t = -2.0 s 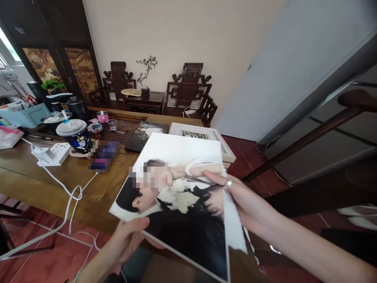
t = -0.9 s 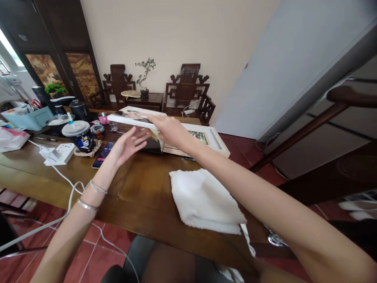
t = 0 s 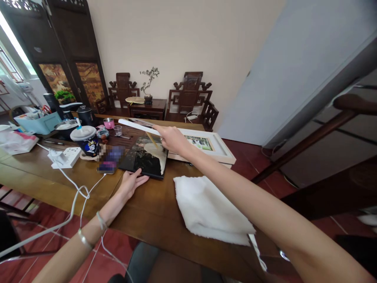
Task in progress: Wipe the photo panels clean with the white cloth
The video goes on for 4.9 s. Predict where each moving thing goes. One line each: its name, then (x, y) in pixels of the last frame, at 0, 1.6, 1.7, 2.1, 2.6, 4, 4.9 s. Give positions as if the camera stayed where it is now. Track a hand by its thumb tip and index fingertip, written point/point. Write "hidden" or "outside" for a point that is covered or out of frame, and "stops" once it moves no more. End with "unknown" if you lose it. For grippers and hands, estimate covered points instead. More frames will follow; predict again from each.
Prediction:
white close-up wedding photo panel: (141, 127) (152, 141) stops
dark wedding photo panel: (145, 156) hidden (143, 196) (137, 198) hidden (178, 188) (181, 186)
white fluffy cloth: (209, 211) (209, 211) (209, 211) (209, 211) (228, 203) (210, 182) (209, 177)
right hand: (154, 141)/(153, 132) (152, 156)/(153, 151) (153, 155)/(154, 150) (190, 198)/(191, 197) (229, 224)/(210, 214) (219, 205)/(200, 203) (212, 194)/(201, 197)

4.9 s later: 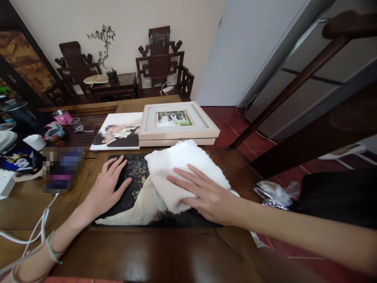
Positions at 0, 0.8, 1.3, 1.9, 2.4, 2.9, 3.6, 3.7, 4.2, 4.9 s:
white fluffy cloth: (184, 175) (183, 167) (197, 161) (209, 209) (197, 161) (195, 170) (188, 193) (184, 174) (187, 230) (187, 222)
right hand: (193, 195)/(180, 201) (194, 198)/(170, 197) (214, 190)/(189, 190) (208, 246)/(192, 244) (212, 186)/(184, 187) (205, 199)/(178, 198) (188, 233)/(172, 230) (186, 206)/(167, 200) (179, 278)/(173, 276) (175, 267)/(165, 262)

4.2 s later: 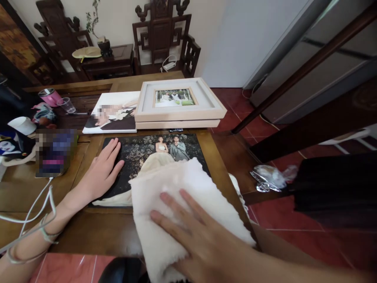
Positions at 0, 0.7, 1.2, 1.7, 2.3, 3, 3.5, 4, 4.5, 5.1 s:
white fluffy cloth: (184, 218) (182, 208) (171, 150) (170, 183) (173, 211) (170, 174) (181, 143) (183, 217) (199, 174) (206, 153)
right hand: (173, 260)/(167, 257) (170, 250)/(159, 243) (166, 178)/(150, 173) (163, 220)/(151, 215) (156, 253)/(151, 246) (156, 211)/(143, 200) (176, 172)/(157, 164) (169, 256)/(162, 251) (192, 209)/(176, 206) (206, 178)/(190, 177)

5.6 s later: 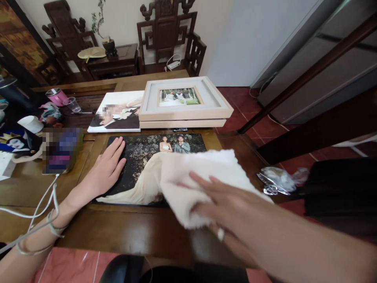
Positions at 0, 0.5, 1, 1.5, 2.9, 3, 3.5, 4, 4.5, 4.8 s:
white fluffy cloth: (207, 188) (215, 180) (198, 148) (184, 208) (171, 214) (171, 216) (161, 149) (166, 172) (142, 185) (164, 198)
right hand: (213, 216)/(190, 218) (220, 214)/(195, 210) (201, 166)/(184, 167) (180, 252)/(164, 246) (153, 255)/(147, 246) (154, 261)/(146, 250) (152, 177)/(139, 169) (163, 206)/(145, 198) (138, 222)/(125, 215) (160, 235)/(143, 227)

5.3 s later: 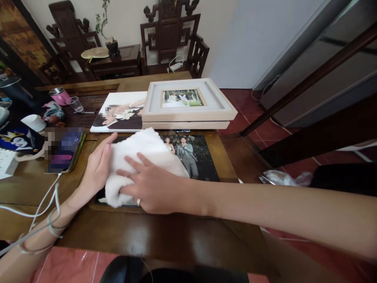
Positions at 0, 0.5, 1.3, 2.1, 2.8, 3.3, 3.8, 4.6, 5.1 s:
white fluffy cloth: (143, 166) (154, 144) (154, 142) (205, 158) (203, 166) (207, 143) (203, 176) (210, 177) (216, 195)
left hand: (111, 145)/(117, 135) (118, 151)/(124, 140) (130, 161)/(132, 150) (136, 166)/(133, 145) stops
right hand: (137, 194)/(125, 191) (147, 164)/(136, 164) (131, 135)/(127, 138) (205, 186)/(188, 186) (205, 195)/(192, 198) (218, 169)/(196, 167) (220, 208)/(186, 204) (224, 208)/(198, 212) (225, 229)/(199, 229)

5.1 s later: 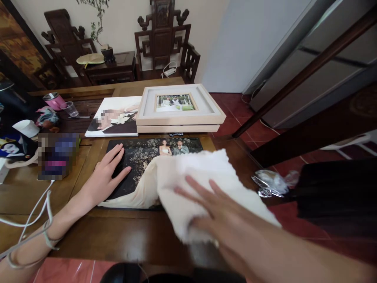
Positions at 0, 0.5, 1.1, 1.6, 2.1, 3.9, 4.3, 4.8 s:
white fluffy cloth: (207, 196) (197, 145) (194, 178) (186, 218) (177, 154) (140, 188) (167, 164) (128, 146)
left hand: (130, 169)/(127, 148) (129, 170)/(126, 149) (129, 170)/(126, 150) (125, 167)/(126, 150) (122, 167)/(126, 149) unknown
right hand: (216, 229)/(192, 231) (206, 170)/(183, 167) (207, 207)/(176, 204) (176, 260)/(166, 256) (181, 180)/(156, 169) (140, 223)/(128, 222) (158, 191)/(145, 189) (105, 137)/(106, 141)

